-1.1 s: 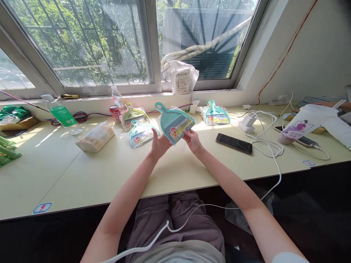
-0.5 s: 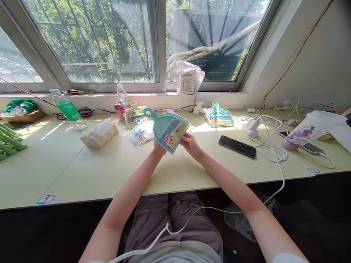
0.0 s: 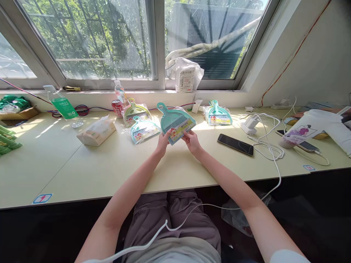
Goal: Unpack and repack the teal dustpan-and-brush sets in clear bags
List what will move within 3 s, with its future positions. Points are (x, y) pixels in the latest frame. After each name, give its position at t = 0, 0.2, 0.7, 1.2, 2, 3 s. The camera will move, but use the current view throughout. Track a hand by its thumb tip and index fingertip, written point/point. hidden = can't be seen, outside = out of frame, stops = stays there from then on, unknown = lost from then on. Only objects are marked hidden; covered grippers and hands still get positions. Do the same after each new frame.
teal dustpan-and-brush set: (177, 123) (178, 123) (169, 123) (170, 129) (175, 130) (176, 127)
left hand: (172, 128)/(172, 127) (176, 131)/(175, 129) (165, 131)/(162, 125) (165, 134)/(165, 131) (171, 134)/(170, 132) (167, 134)/(163, 131)
right hand: (183, 131)/(183, 129) (184, 130)/(184, 128) (190, 125)/(187, 128) (186, 129)/(184, 130) (187, 132)/(185, 127) (184, 132)/(187, 127)

